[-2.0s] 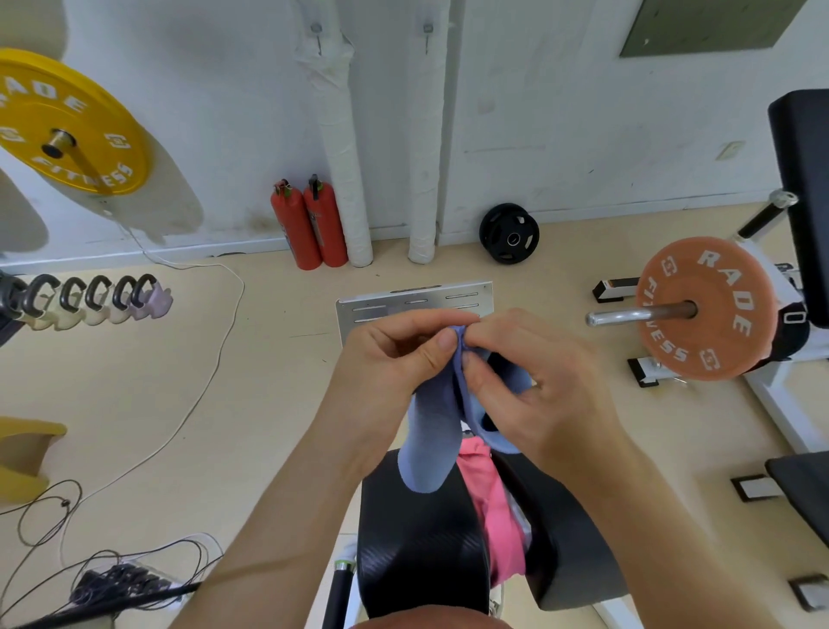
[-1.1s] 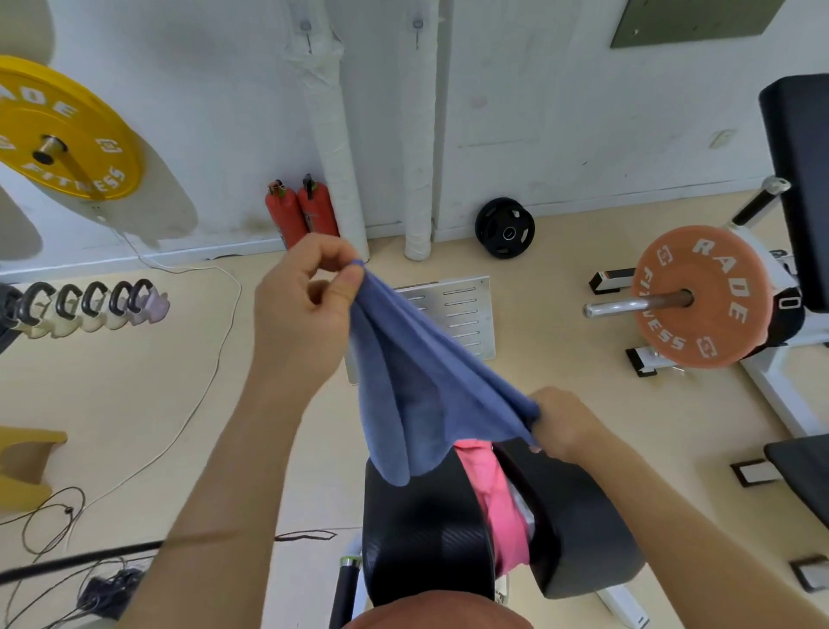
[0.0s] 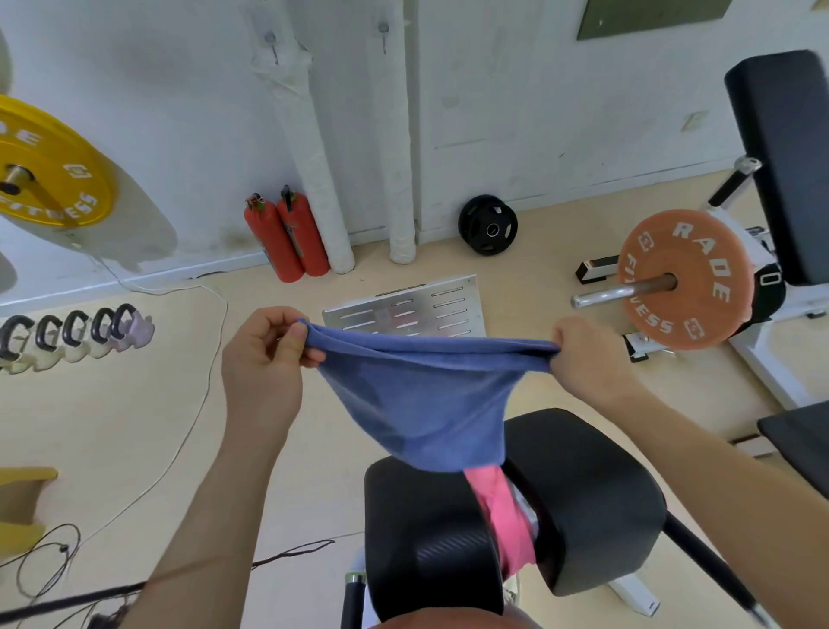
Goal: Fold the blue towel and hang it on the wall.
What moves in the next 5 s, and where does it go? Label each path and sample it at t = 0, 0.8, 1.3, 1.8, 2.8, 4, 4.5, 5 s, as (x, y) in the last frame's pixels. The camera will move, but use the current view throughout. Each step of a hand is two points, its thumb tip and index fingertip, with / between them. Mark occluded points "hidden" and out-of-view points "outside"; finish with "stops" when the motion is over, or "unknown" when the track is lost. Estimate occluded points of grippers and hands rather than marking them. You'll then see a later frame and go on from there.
blue towel: (425, 389) (456, 365) (482, 477) (516, 493) (531, 547) (546, 543) (496, 543) (456, 474)
left hand: (291, 326)/(305, 322) (350, 358)/(361, 342) (386, 545)/(408, 529) (417, 531)/(418, 536) (420, 616)/(429, 605) (511, 470)/(525, 460) (487, 440)/(506, 409) (423, 395)/(424, 365)
right hand: (560, 358)/(560, 356) (565, 341)/(578, 330) (593, 525)/(602, 518) (633, 513)/(628, 515) (658, 597)/(636, 581) (531, 462)/(532, 415) (505, 438)/(517, 399) (534, 530)/(527, 449)

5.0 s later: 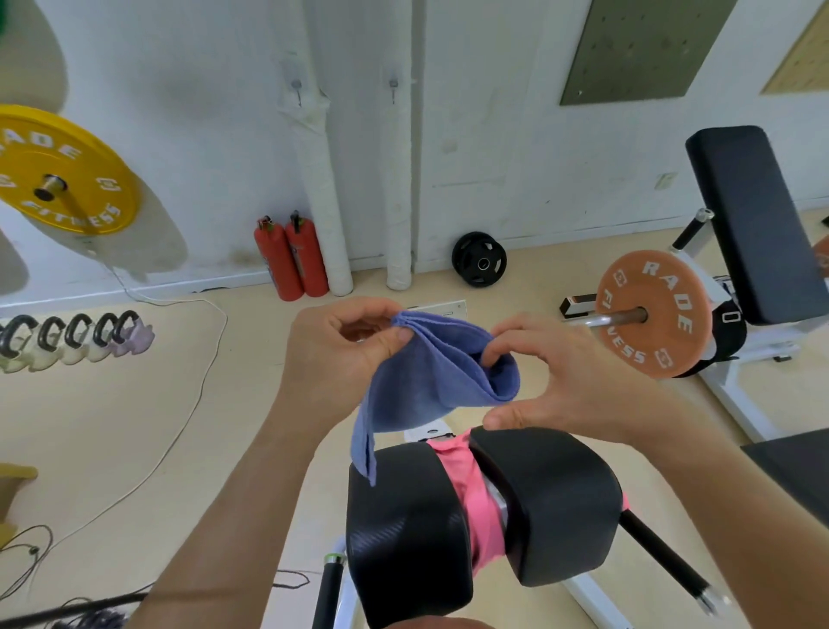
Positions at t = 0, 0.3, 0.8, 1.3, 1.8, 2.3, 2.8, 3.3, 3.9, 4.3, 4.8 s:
blue towel: (425, 374) (415, 370) (453, 374) (414, 378) (393, 487) (420, 517) (420, 517) (404, 498) (391, 464) (400, 471) (416, 512)
left hand: (405, 327)/(407, 303) (387, 310)/(393, 292) (374, 313)/(386, 296) (352, 332)/(360, 320) (339, 575)/(363, 562) (511, 573)/(518, 543) (412, 515)/(405, 494) (388, 464)/(385, 469) (401, 438)/(396, 438) (371, 463)/(382, 444) (454, 558)/(444, 533)
right hand: (480, 422)/(481, 373) (466, 394)/(484, 382) (502, 345)/(507, 308) (455, 337)/(434, 324) (463, 559)/(450, 550) (469, 602)/(444, 578) (449, 479)/(445, 475) (410, 456)/(422, 448) (413, 425)/(406, 412) (441, 450)/(433, 441) (457, 551)/(448, 532)

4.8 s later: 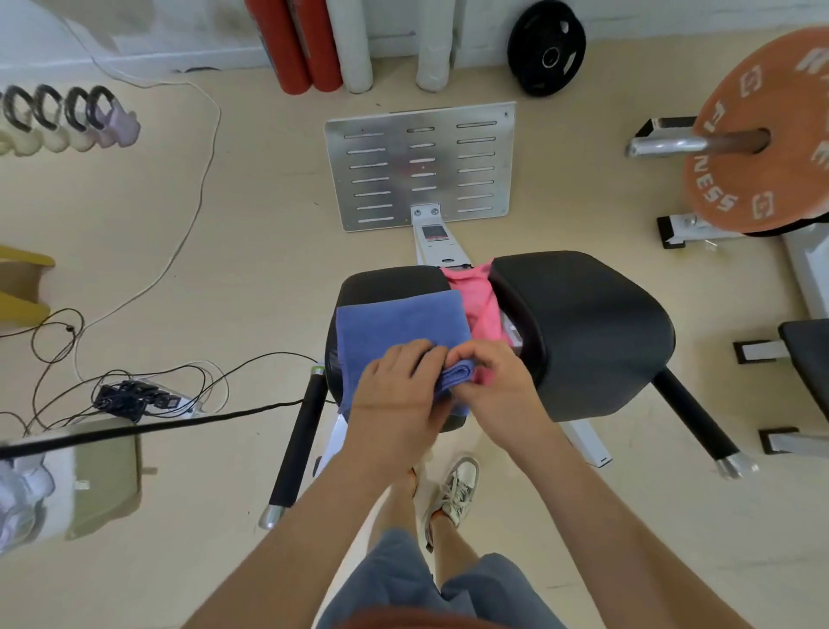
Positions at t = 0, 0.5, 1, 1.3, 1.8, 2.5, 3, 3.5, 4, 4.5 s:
blue towel: (395, 335) (413, 333) hidden hidden hidden hidden hidden hidden hidden hidden
left hand: (448, 392)/(441, 364) (422, 356)/(423, 344) (392, 222)/(379, 78) (335, 104)/(352, 17) outside outside unknown
right hand: (454, 386)/(445, 365) (441, 398)/(450, 396) (409, 186)/(388, 177) (364, 45)/outside outside unknown

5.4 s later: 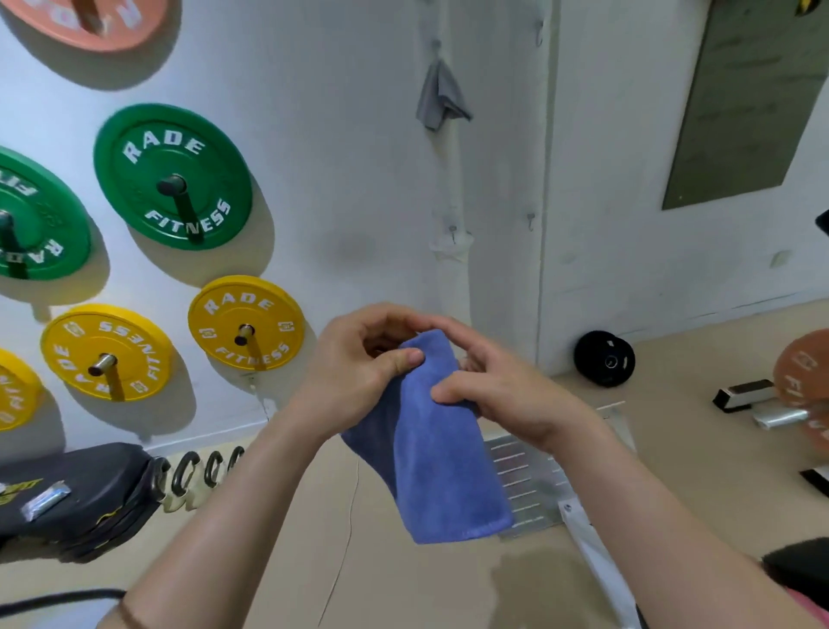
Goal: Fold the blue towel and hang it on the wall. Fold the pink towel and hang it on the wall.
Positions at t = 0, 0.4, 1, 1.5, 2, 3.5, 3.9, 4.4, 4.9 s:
blue towel: (437, 447) (482, 327) (451, 253) (448, 257) (456, 253) (461, 269) (461, 265) (455, 262) (455, 262)
left hand: (419, 352)/(430, 327) (489, 239)/(487, 232) (447, 213)/(456, 206) (438, 220)/(441, 221) (444, 228)/(450, 226) (452, 237)/(458, 236) (447, 239)/(453, 233) (434, 237)/(443, 229) (446, 291)/(452, 296)
right hand: (436, 394)/(400, 325) (490, 236)/(476, 240) (456, 208)/(455, 209) (444, 220)/(446, 220) (460, 228)/(458, 223) (452, 242)/(455, 241) (454, 238)/(457, 238) (453, 236)/(448, 235) (471, 297)/(462, 294)

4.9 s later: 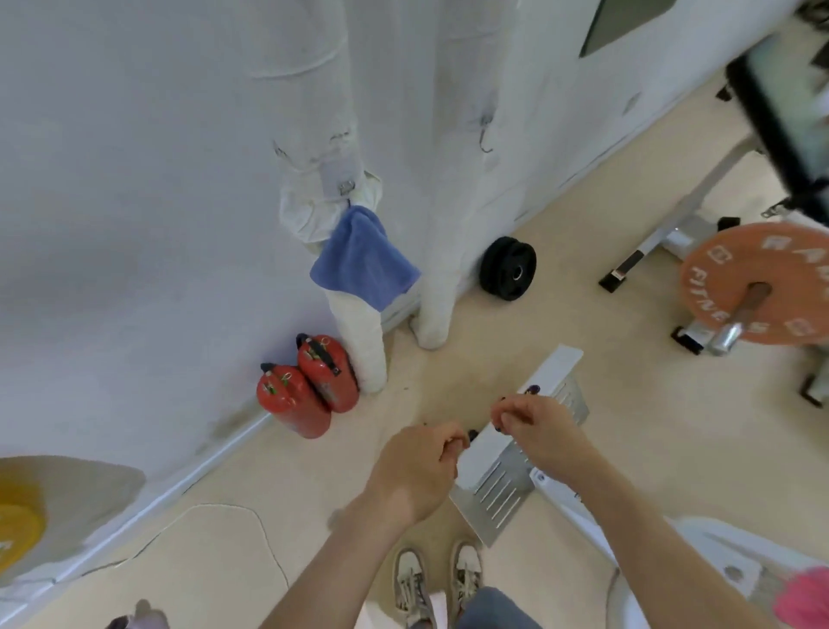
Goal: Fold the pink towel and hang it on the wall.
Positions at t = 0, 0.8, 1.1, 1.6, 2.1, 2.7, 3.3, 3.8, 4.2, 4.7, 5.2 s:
pink towel: (803, 599) (803, 599) (803, 599) outside outside outside outside (828, 600) (751, 579) outside outside
left hand: (455, 437)/(471, 443) outside outside outside outside unknown
right hand: (506, 419)/(492, 429) outside outside outside outside outside outside outside outside outside outside

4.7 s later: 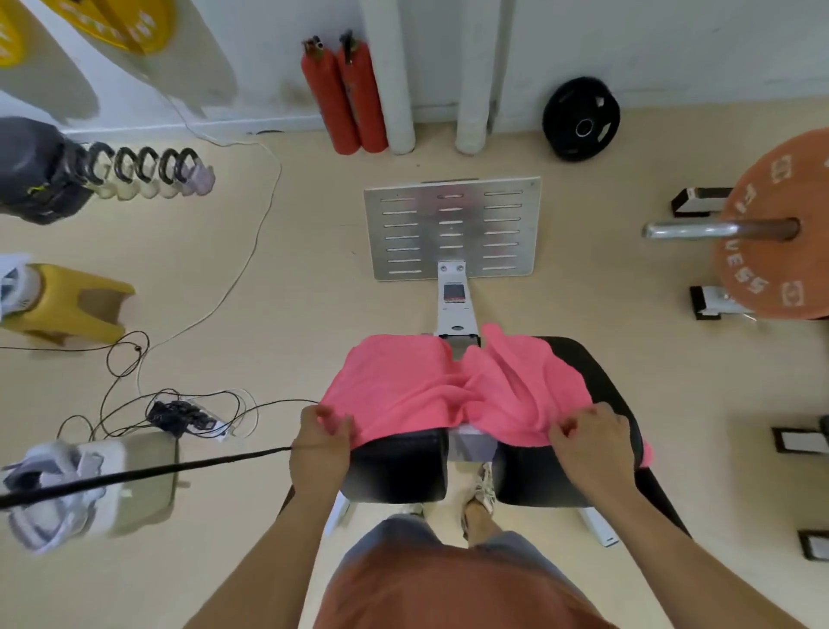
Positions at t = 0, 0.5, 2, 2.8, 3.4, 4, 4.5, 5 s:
pink towel: (456, 389) (458, 392) (406, 352) (403, 344) (404, 338) (400, 343) (396, 332) (398, 341)
left hand: (347, 416)/(333, 413) (352, 419)/(333, 428) (375, 326)/(374, 274) (362, 276)/(374, 263) (369, 257)/(371, 247) (357, 242)/(363, 241) (340, 234)/(356, 230) (360, 250)/(355, 233)
right hand: (553, 435)/(564, 448) (565, 407)/(574, 433) (404, 277)/(389, 265) (376, 263)/(370, 254) (376, 282)/(348, 265) (372, 271)/(372, 250) (362, 265)/(350, 229) (363, 260)/(353, 218)

